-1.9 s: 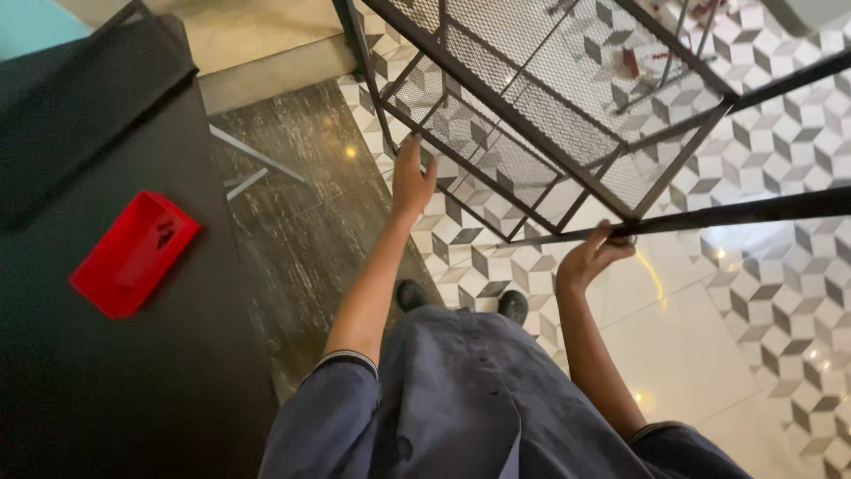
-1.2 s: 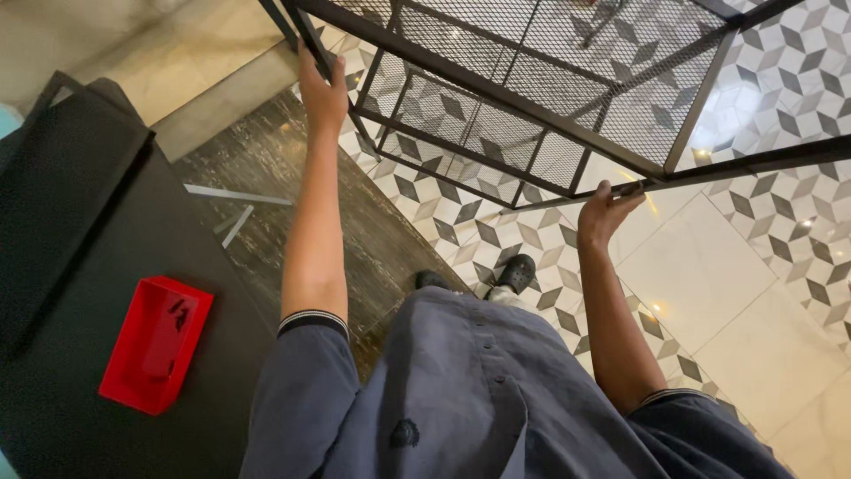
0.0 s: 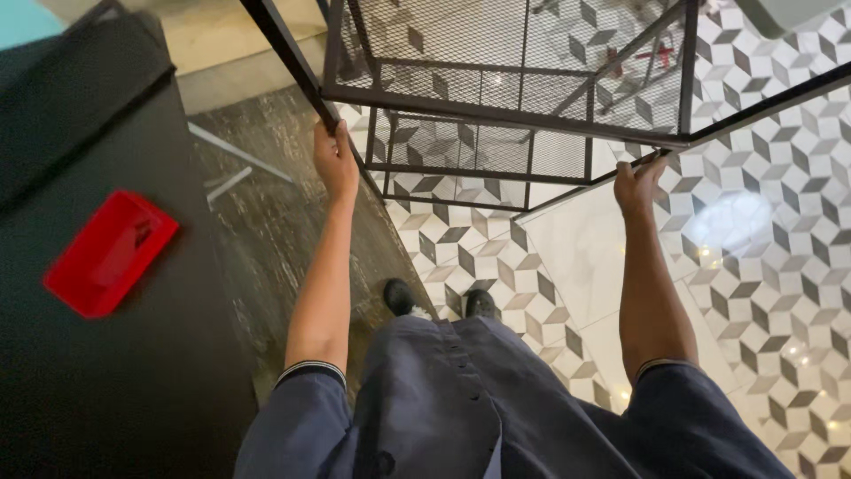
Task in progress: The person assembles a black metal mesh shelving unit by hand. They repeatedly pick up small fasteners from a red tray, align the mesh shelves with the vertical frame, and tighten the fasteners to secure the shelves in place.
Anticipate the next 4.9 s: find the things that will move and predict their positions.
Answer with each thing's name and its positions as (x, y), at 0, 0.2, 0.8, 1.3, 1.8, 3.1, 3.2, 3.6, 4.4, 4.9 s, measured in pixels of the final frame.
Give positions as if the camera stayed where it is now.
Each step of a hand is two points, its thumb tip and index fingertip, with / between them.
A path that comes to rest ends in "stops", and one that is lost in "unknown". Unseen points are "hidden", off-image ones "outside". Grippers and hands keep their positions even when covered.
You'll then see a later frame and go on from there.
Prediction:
black metal mesh shelving unit: (499, 87) (505, 81) (510, 78) (514, 85) (511, 81) (488, 96) (493, 93) (485, 97) (453, 99) (459, 102)
left hand: (342, 125)/(337, 117) (357, 143)/(349, 137) (387, 181)/(375, 183) (383, 188)/(378, 175) (338, 159)/(372, 170) (391, 126)/(408, 135) (400, 135)/(418, 146) (428, 156)/(439, 150) (462, 165)/(469, 156) (479, 161)/(479, 162)
right hand: (620, 161)/(652, 151) (632, 138)/(666, 118) (581, 114)/(602, 101) (424, 201)/(420, 179) (438, 147)/(414, 162) (428, 173)/(434, 176) (438, 178)/(441, 178) (473, 187)/(469, 181) (519, 164)/(506, 164) (537, 173)/(520, 171)

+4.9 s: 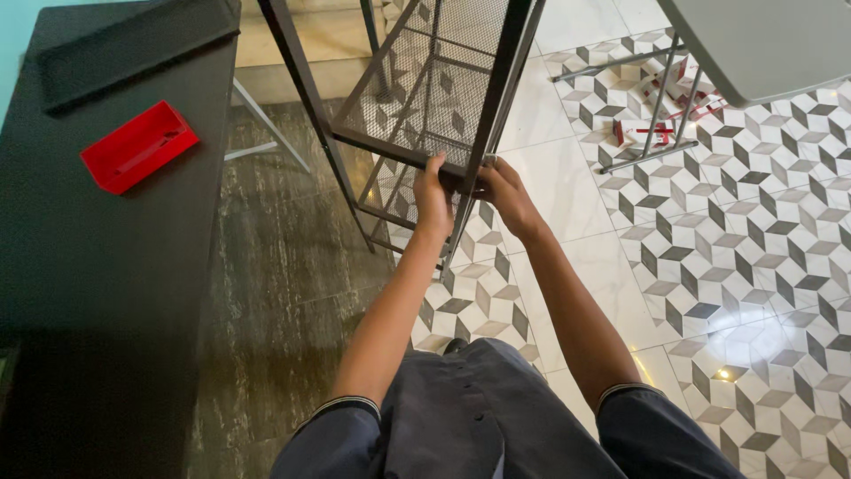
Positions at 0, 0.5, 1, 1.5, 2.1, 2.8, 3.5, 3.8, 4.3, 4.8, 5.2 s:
black metal mesh shelving unit: (423, 100) (425, 107) (431, 112) (430, 122) (419, 128) (421, 136) (414, 150) (423, 137) (432, 117) (437, 118) (441, 116)
small silver hex key: hidden (497, 193) (489, 202) (488, 210) hidden hidden hidden hidden hidden hidden hidden
left hand: (438, 155)/(442, 159) (453, 156)/(473, 172) (426, 153)/(440, 161) (345, 145)/(297, 129) (343, 154)/(346, 144) (360, 188)/(363, 187) (367, 200)/(361, 186) (376, 202)/(366, 185) (386, 197)/(364, 184) (412, 209)/(389, 203) (459, 236)/(421, 240)
right hand: (485, 167)/(472, 166) (494, 200)/(482, 209) (483, 208)/(491, 192) (473, 203)/(490, 187) (480, 199)/(492, 183) (502, 176)/(505, 151) (503, 170)/(500, 146) (509, 164)/(504, 142) (517, 156)/(509, 140) (525, 138)/(516, 130) (529, 137)/(516, 128)

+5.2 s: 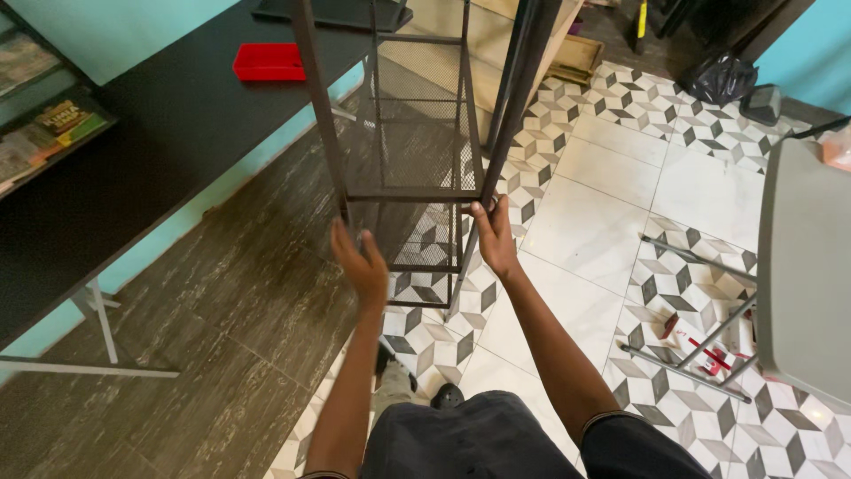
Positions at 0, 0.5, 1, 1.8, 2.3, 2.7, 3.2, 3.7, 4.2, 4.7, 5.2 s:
left hand: (366, 232)/(343, 217) (440, 185)/(470, 195) (456, 180)/(478, 198) (458, 181)/(479, 198) (459, 180)/(481, 198) (458, 183)/(481, 200) (459, 183)/(481, 201) (459, 181)/(481, 205) (459, 181)/(480, 205) (455, 185)/(472, 189) (458, 183)/(477, 203)
right hand: (476, 203)/(478, 193) (496, 218)/(485, 207) (480, 225)/(470, 224) (474, 227)/(469, 223) (475, 227)/(467, 222) (471, 227)/(466, 224) (474, 231)/(476, 238) (479, 224)/(467, 232) (481, 220)/(467, 226) (480, 222)/(470, 215) (479, 221)/(471, 214)

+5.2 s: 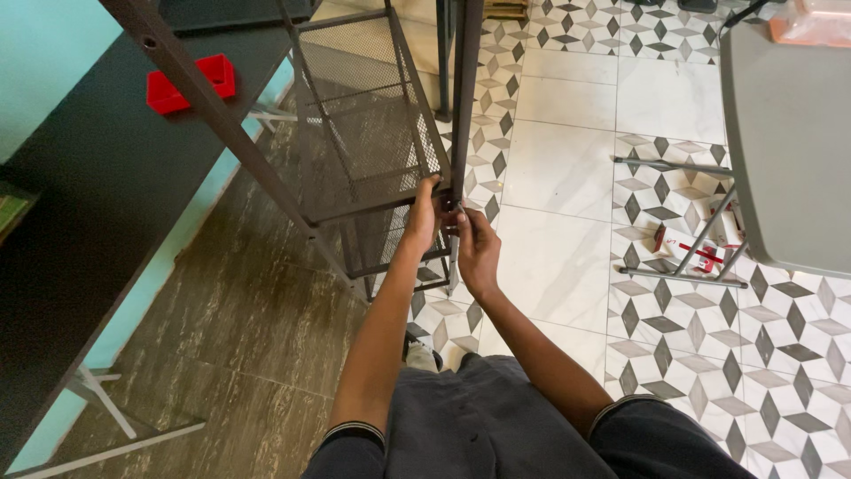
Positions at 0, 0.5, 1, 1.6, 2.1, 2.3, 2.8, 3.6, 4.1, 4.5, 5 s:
left hand: (429, 178)/(453, 193) (433, 177)/(455, 195) (431, 179)/(455, 195) (432, 178)/(457, 194) (432, 179)/(455, 199) (431, 177)/(457, 191) (434, 179)/(456, 194) (436, 180)/(458, 197) (438, 179)/(464, 205) (435, 181)/(458, 189) (410, 178)/(455, 182)
right hand: (462, 215)/(452, 209) (461, 217)/(453, 212) (461, 217)/(454, 213) (460, 216)/(451, 216) (460, 218)/(453, 217) (459, 219)/(454, 219) (459, 216)/(452, 216) (462, 216)/(454, 215) (463, 215)/(450, 221) (462, 219)/(461, 223) (470, 211)/(461, 226)

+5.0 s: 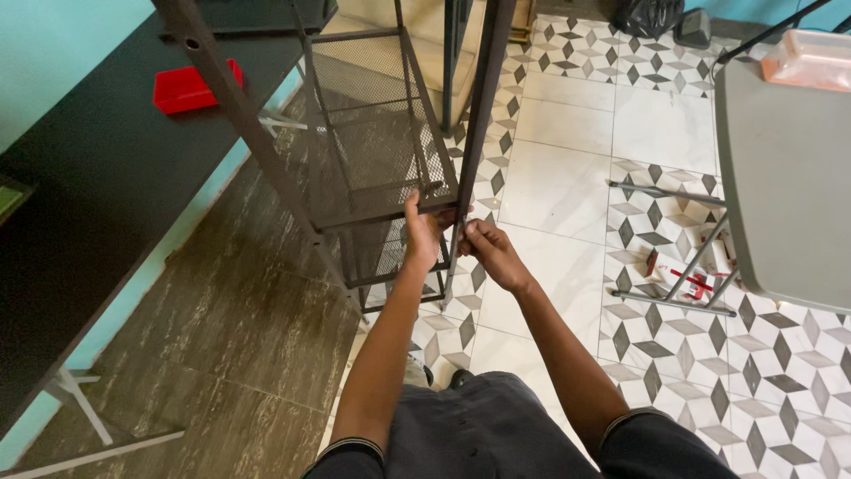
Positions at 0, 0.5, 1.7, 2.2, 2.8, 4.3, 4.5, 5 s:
black metal mesh shelving unit: (378, 142) (377, 146) (379, 147) (375, 146) (353, 138) (362, 132) stops
small silver hex key: (467, 224) (465, 226) (476, 218) (467, 213) (425, 202) (451, 214) stops
left hand: (413, 191)/(457, 197) (408, 191)/(415, 183) (411, 194)/(416, 189) (407, 198)/(416, 193) (395, 193)/(407, 189) stops
right hand: (471, 226)/(462, 241) (470, 224)/(462, 241) (488, 212)/(478, 214) (465, 219)/(468, 214) (428, 213)/(429, 201) (436, 223)/(440, 222) (434, 230)/(451, 208) (453, 229)/(454, 213)

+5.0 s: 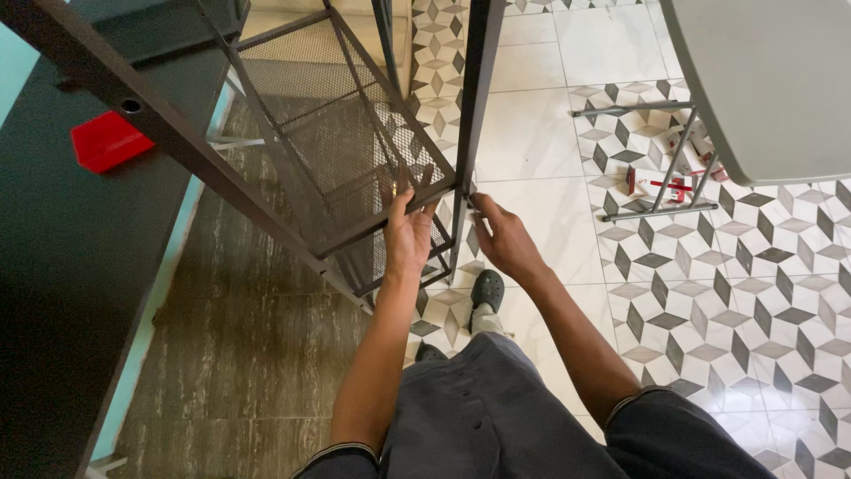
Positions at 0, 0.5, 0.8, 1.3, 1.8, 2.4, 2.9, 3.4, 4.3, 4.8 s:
small silver hex key: (473, 204) (487, 205) (473, 203) (466, 194) (457, 197) (466, 214) (472, 208) (473, 206) (472, 196) (453, 204)
right hand: (476, 216)/(472, 199) (489, 206)/(481, 202) (488, 198)/(482, 198) (467, 204)/(465, 196) (462, 213)/(447, 198) (449, 216)/(473, 199) (464, 220)/(474, 199) (474, 212)/(472, 227) (468, 203)/(483, 198) (463, 225)/(452, 207)

